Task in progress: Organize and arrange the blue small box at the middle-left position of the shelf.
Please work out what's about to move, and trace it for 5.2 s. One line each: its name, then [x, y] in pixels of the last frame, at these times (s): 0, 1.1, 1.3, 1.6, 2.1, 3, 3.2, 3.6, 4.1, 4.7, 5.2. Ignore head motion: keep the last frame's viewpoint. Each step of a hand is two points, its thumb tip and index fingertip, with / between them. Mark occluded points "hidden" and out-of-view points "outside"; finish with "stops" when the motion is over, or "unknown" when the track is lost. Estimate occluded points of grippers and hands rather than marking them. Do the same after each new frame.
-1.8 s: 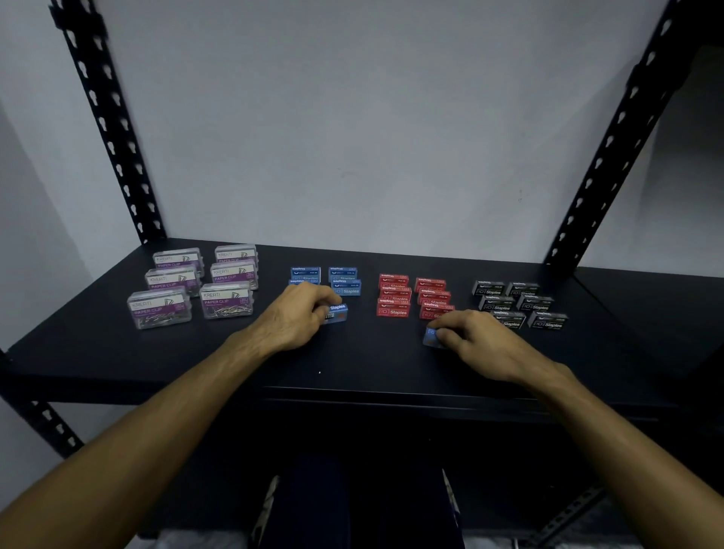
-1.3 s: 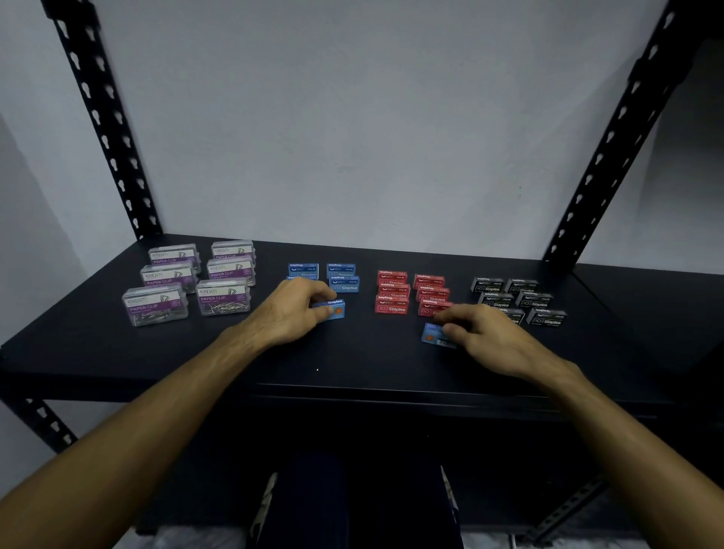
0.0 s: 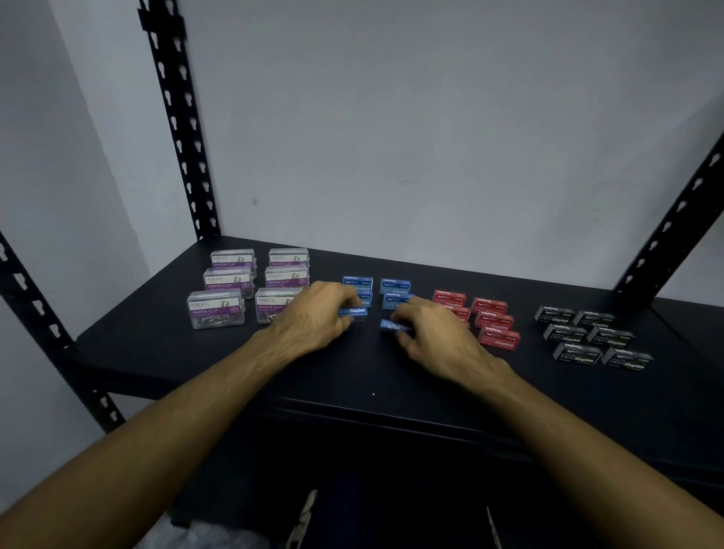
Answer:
blue staple box: [354, 314] [354, 327] [354, 327] [354, 327] [354, 329] [358, 318] [357, 321] [358, 321] [358, 315] stops
left hand: [352, 315]/[357, 302] [357, 332]/[357, 314] [356, 331]/[359, 315] [357, 331]/[359, 314] [356, 338]/[360, 317] [361, 321]/[371, 301] [363, 324]/[378, 309] [356, 326]/[364, 313] [354, 317]/[364, 303] [320, 273]/[321, 267] [217, 306]/[216, 278]
right hand: [398, 328]/[392, 318] [394, 336]/[390, 313] [397, 340]/[393, 319] [400, 339]/[397, 321] [398, 345]/[403, 322] [398, 331]/[398, 320] [395, 329]/[394, 316] [400, 316]/[399, 311] [398, 310]/[396, 304] [360, 297]/[359, 281] [275, 301]/[265, 275]

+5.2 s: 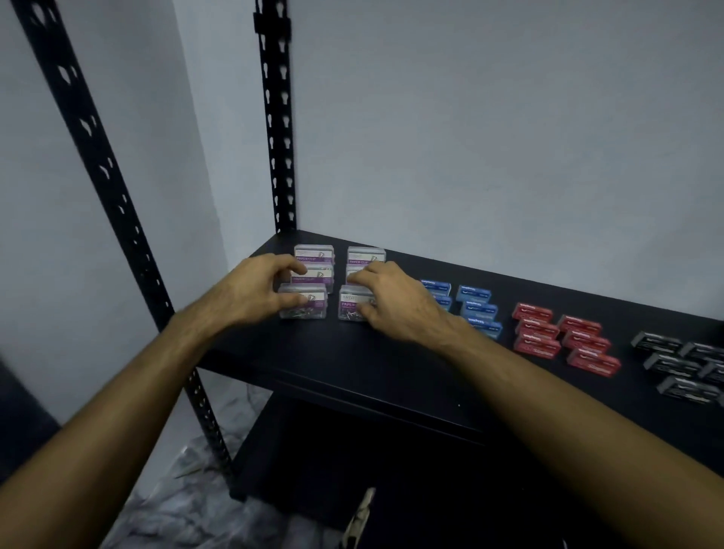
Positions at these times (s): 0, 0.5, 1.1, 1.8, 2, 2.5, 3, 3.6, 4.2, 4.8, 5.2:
clear paper clip box with purple label: [304, 302] [320, 309] [333, 320] stops
clear paper clip box with purple label: [354, 303] [369, 319] [371, 330] [381, 334] [381, 334] [381, 334] [381, 334] [375, 329] [380, 331] stops
clear paper clip box with purple label: [315, 275] [315, 275] [315, 275] [313, 280] [319, 281] [335, 292] [345, 301] [338, 298] stops
clear paper clip box with purple label: [354, 274] [354, 274] [354, 274] [360, 280] [359, 283] [373, 296] [376, 306] [379, 307] stops
clear paper clip box with purple label: [315, 254] [315, 254] [315, 254] [315, 254] [315, 254] [315, 254] [315, 254] [315, 254] [315, 254] [328, 262] [340, 278]
clear paper clip box with purple label: [365, 256] [365, 256] [365, 256] [365, 256] [365, 256] [365, 256] [365, 256] [365, 256] [365, 256] [358, 264] [377, 284]
left hand: [305, 299]/[304, 272] [315, 305]/[325, 289] [329, 317]/[340, 298] [315, 254]/[317, 252] [319, 261]/[324, 260] [339, 271]/[345, 271] [347, 289]/[349, 282] [332, 326]/[351, 290] [317, 245]/[313, 228] [328, 253]/[334, 246] [345, 261]/[352, 262]
right hand: [360, 299]/[350, 272] [381, 313]/[368, 292] [376, 325]/[365, 299] [365, 256]/[360, 251] [360, 263]/[355, 262] [374, 274]/[365, 276] [378, 292]/[373, 291] [373, 334]/[371, 288] [371, 245]/[372, 231] [359, 244]/[350, 244] [378, 263]/[365, 265]

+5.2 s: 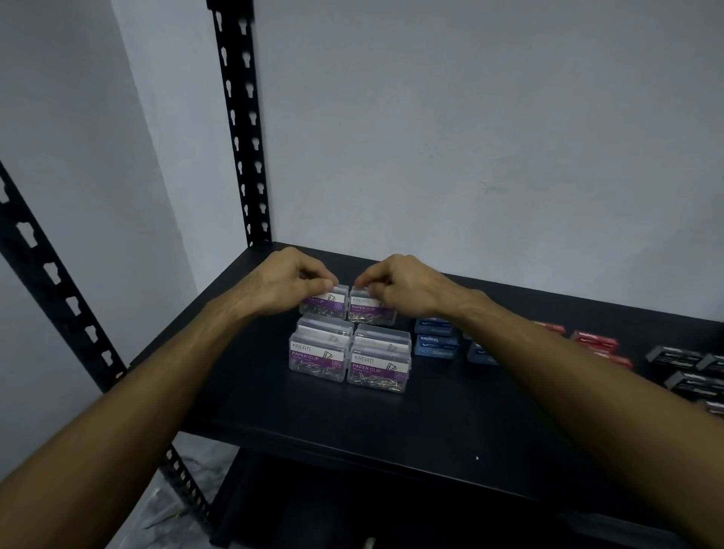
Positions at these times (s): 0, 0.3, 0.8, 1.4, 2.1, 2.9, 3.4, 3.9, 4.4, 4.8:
blue staple box: [436, 348] [436, 348] [436, 348] [436, 348] [436, 348] [454, 356] [461, 386] [461, 388] [446, 385] [446, 385]
blue staple box: [481, 355] [481, 355] [481, 355] [481, 355] [481, 355] [472, 358] [484, 388] [484, 391] [495, 395] [495, 395]
blue staple box: [495, 335] [495, 335] [495, 335] [495, 335] [495, 335] [495, 335] [495, 335] [495, 335] [495, 335] [477, 332]
clear paper clip box with purple label: [318, 357] [318, 357] [318, 357] [328, 357] [351, 369] [419, 404] stops
clear paper clip box with purple label: [325, 328] [325, 328] [325, 328] [328, 331] [336, 333] [350, 335] stops
clear paper clip box with purple label: [382, 338] [382, 338] [382, 338] [376, 340] hidden hidden [427, 356] stops
clear paper clip box with purple label: [327, 302] [338, 312] [346, 313] [335, 312] stops
clear paper clip box with purple label: [370, 307] [373, 316] [366, 318] [374, 319] [395, 326] [433, 337] stops
left hand: [331, 282]/[339, 282] [335, 298]/[345, 296] [346, 311]/[353, 294] [323, 364]/[348, 294] [448, 332]/[451, 314] [462, 355]/[458, 345] [477, 384]/[476, 370] [478, 386]/[475, 369] [484, 337]/[475, 325] [447, 324]/[445, 309]
right hand: [371, 284]/[354, 285] [376, 300]/[361, 299] [364, 315]/[364, 295] [368, 376]/[362, 299] [502, 331]/[489, 319] [496, 356]/[496, 362] [508, 385]/[494, 378] [508, 389]/[494, 378] [510, 352]/[501, 335] [492, 326]/[482, 317]

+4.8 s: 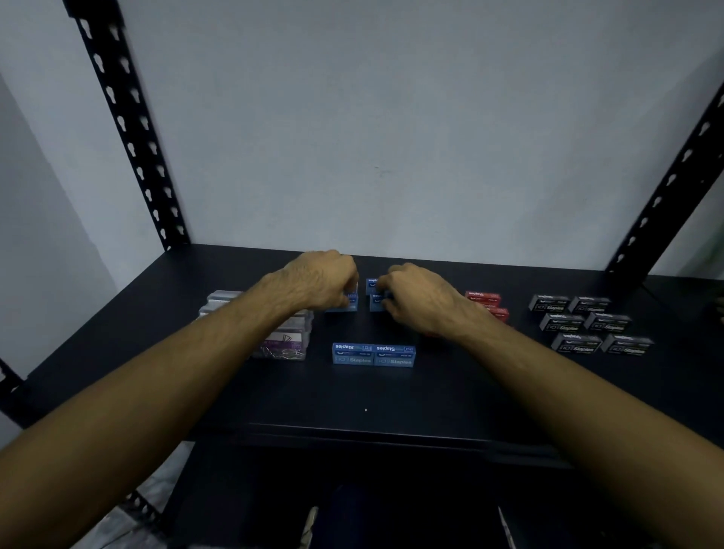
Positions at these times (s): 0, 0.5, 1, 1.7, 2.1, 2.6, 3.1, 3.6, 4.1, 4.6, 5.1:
blue staple box: [350, 302] [358, 305] [357, 316] [363, 339] [362, 338] [362, 341] [354, 341] stops
blue staple box: [377, 303] [375, 305] [378, 314] [385, 339] [388, 339] [386, 343] [395, 344] stops
blue staple box: [343, 285] [343, 285] [343, 285] [343, 285] [343, 285] [343, 285] [343, 285] [352, 287] [351, 299] [358, 330] [360, 339]
blue staple box: [372, 286] [372, 286] [372, 286] [372, 286] [372, 286] [372, 286] [372, 286] [370, 287] [375, 298] [383, 329] [385, 339]
left hand: [350, 300]/[349, 286] [355, 299]/[360, 293] [359, 307]/[367, 304] [368, 328]/[377, 330] [366, 356]/[376, 331] [363, 355]/[373, 337] [353, 269]/[353, 256] [346, 286]/[352, 283] [359, 287]/[362, 293] [367, 314]/[369, 325] [369, 322]/[368, 338]
right hand: [387, 296]/[381, 290] [382, 295]/[374, 295] [384, 305]/[373, 305] [392, 329]/[381, 335] [384, 365]/[381, 338] [384, 360]/[377, 341] [385, 287]/[381, 270] [381, 284]/[376, 288] [384, 286]/[377, 300] [389, 315]/[377, 326] [391, 322]/[388, 341]

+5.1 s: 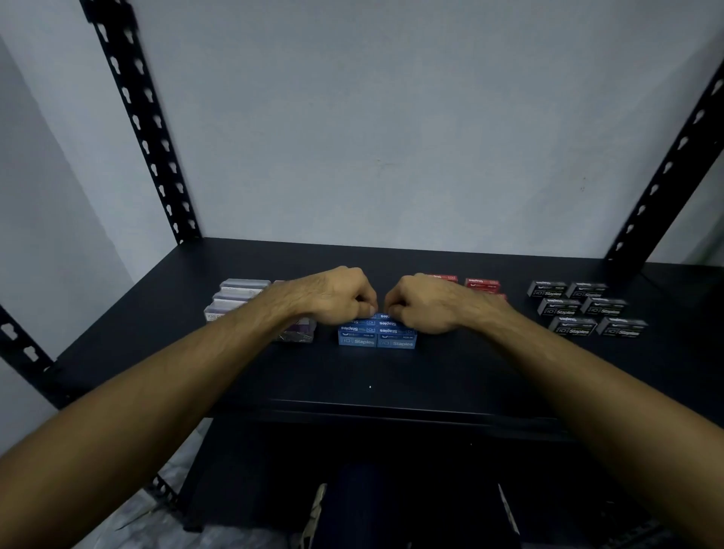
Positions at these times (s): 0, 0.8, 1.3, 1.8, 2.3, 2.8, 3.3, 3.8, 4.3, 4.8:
red staple box: hidden hidden hidden [450, 315] [459, 317] [463, 331] [466, 335] [457, 338] stops
red staple box: hidden hidden hidden [485, 317] [479, 317] [485, 330] [488, 337] [498, 340] stops
left hand: [373, 307]/[371, 322] [364, 341]/[371, 314] [402, 300]/[398, 268] [455, 311]/[452, 298] [462, 314]/[462, 311] [468, 327]/[468, 320] [472, 332]/[473, 323] [488, 319]/[476, 303] [453, 292]/[450, 288] [461, 293]/[459, 295]
right hand: [393, 307]/[391, 324] [384, 341]/[384, 315] [410, 302]/[410, 273] [497, 314]/[498, 312] [490, 314]/[482, 318] [497, 325]/[485, 330] [498, 332]/[484, 332] [494, 324]/[490, 314] [491, 295]/[479, 292] [485, 291]/[472, 293]

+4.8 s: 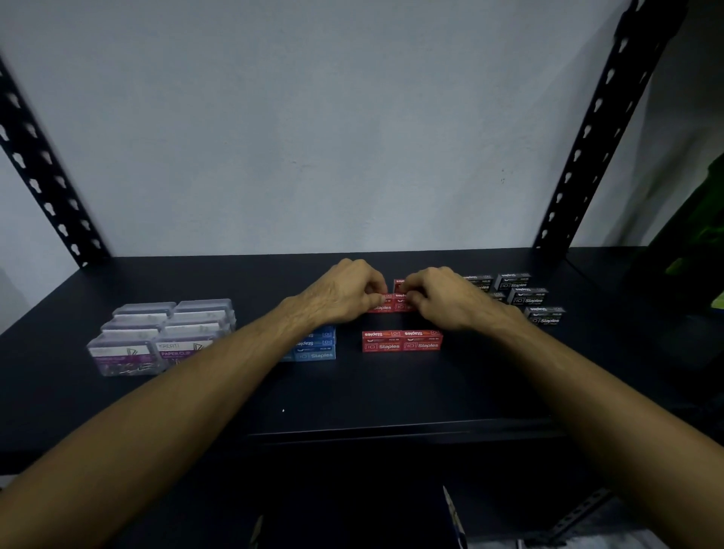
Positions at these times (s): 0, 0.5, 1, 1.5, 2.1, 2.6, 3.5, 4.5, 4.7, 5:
red staple box: [382, 304] [386, 320] [390, 329] [388, 329] [382, 330] [382, 330] [382, 330] [388, 334] [388, 334] [380, 337]
red staple box: [403, 303] [409, 318] [412, 330] [412, 330] [421, 329] [421, 329] [421, 329] [414, 332] stops
red staple box: [374, 284] [374, 284] [374, 284] [374, 284] [378, 286] [381, 290] [391, 319] [388, 325] [388, 325] hidden
red staple box: [399, 285] [399, 285] [399, 285] [399, 285] [401, 287] [399, 289] [408, 318] [413, 324] stops
left hand: [386, 296]/[385, 298] [390, 305]/[391, 309] [393, 318]/[397, 320] [391, 315]/[394, 318] [378, 285]/[379, 278] [381, 279]/[385, 283] [393, 308]/[391, 315] [392, 351]/[392, 321] [394, 354]/[393, 317] [435, 311]/[418, 267]
right hand: [410, 291]/[399, 295] [416, 302]/[403, 314] [419, 313]/[408, 327] [418, 314]/[405, 322] [411, 281]/[400, 272] [407, 279]/[394, 282] [417, 307]/[404, 319] [414, 354]/[404, 325] [413, 353]/[402, 322] [420, 341]/[419, 302]

